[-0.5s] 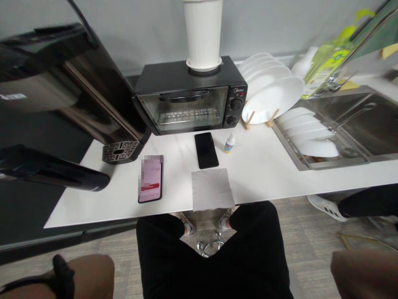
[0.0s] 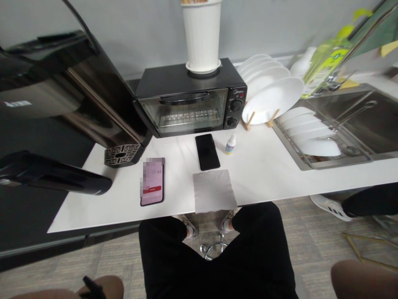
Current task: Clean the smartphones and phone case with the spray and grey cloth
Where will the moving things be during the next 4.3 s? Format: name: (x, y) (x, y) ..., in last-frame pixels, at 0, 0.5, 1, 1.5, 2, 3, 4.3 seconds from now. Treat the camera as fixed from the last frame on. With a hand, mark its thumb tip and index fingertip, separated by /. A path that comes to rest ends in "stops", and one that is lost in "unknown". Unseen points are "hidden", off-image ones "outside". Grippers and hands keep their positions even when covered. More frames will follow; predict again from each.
small white spray bottle: (231, 145) (231, 145) (231, 145) (232, 144) (231, 217) hidden hidden

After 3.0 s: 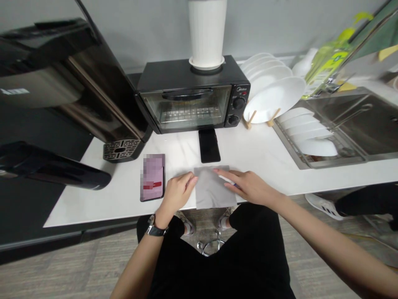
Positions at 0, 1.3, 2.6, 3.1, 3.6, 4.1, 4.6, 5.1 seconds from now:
small white spray bottle: hidden hidden (223, 197) (257, 138) (255, 134) stops
black smartphone: (209, 145) (209, 145) (209, 145) (209, 145) (210, 143) (204, 148) (220, 155) (221, 155)
left hand: (195, 177)/(192, 186) (195, 176)/(190, 187) (233, 200)/(224, 200) (210, 189)/(210, 176) (222, 171)/(222, 155) (207, 158)/(201, 140) (222, 166)/(219, 142) (223, 167)/(215, 141)
right hand: (226, 185)/(214, 171) (224, 178)/(215, 170) (234, 203)/(218, 194) (248, 145)/(264, 120) (235, 183)/(229, 175) (230, 186)/(224, 182) (234, 140)/(222, 144) (234, 136)/(221, 144)

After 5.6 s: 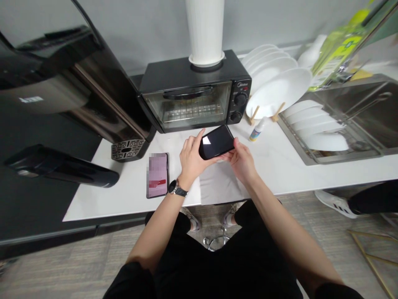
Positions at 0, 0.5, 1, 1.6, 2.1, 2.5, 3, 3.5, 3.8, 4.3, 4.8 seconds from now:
grey cleaning cloth: (220, 183) (220, 183) (220, 183) (220, 183) (220, 183) (220, 183) (266, 165) (235, 168) (213, 175) (234, 167) (223, 181)
black smartphone: (216, 143) (211, 145) (181, 137) (209, 146) stops
translucent grey phone case with black rim: hidden (216, 147) (228, 152) (247, 148) (225, 161) (206, 174) (218, 178) (220, 174) stops
left hand: (222, 157)/(204, 129) (221, 161)/(208, 134) (199, 146)/(186, 127) (216, 156)/(213, 139) (219, 178)/(212, 152) (202, 190)/(190, 166) (213, 192)/(208, 168) (214, 188)/(209, 158) stops
right hand: (236, 139)/(226, 147) (229, 144)/(226, 142) (247, 150)/(241, 140) (270, 150)/(264, 142) (244, 158)/(240, 151) (236, 165)/(234, 153) (268, 164)/(269, 170) (221, 185)/(221, 176) (203, 198)/(203, 189) (224, 184)/(230, 170) (221, 196)/(219, 185)

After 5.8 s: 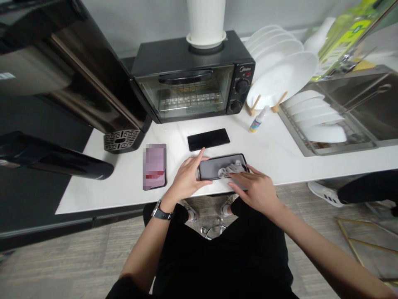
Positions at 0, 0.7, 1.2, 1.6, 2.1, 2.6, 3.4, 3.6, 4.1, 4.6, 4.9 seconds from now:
grey cleaning cloth: (231, 171) (210, 170) (234, 163) (207, 169) (237, 164) (211, 171) (207, 170) (227, 174) (205, 171) (237, 170) (220, 160)
right hand: (230, 184)/(227, 176) (200, 187)/(202, 181) (229, 176)/(231, 161) (192, 194)/(201, 181) (235, 177)/(234, 163) (201, 193)/(205, 182) (196, 194)/(203, 184) (226, 188)/(226, 182) (196, 184)/(201, 171) (238, 182)/(233, 171) (209, 178)/(214, 163)

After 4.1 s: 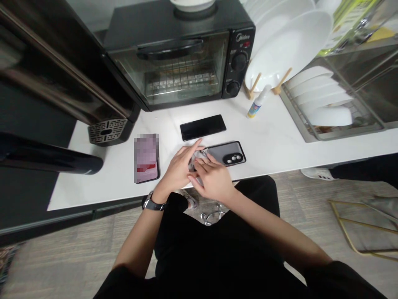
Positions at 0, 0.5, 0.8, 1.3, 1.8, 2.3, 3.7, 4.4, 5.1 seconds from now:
grey cleaning cloth: (198, 161) (234, 159) (215, 149) (218, 161) (197, 161) (235, 151) (200, 164) (196, 158) (209, 153)
right hand: (190, 175)/(196, 161) (235, 172)/(230, 160) (204, 168)/(209, 152) (225, 174)/(220, 163) (192, 176)/(192, 163) (235, 170)/(234, 153) (194, 184)/(193, 169) (181, 186)/(189, 162) (190, 182)/(198, 158)

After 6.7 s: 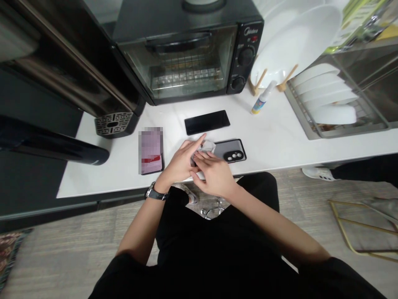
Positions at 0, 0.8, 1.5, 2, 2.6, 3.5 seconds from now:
grey cleaning cloth: (205, 151) (205, 151) (232, 146) (228, 154) (212, 155) (239, 150)
right hand: (196, 171)/(196, 158) (202, 170)/(200, 155) (227, 165)/(224, 149) (228, 172)/(222, 160) (211, 179)/(206, 166) (236, 167)/(233, 155)

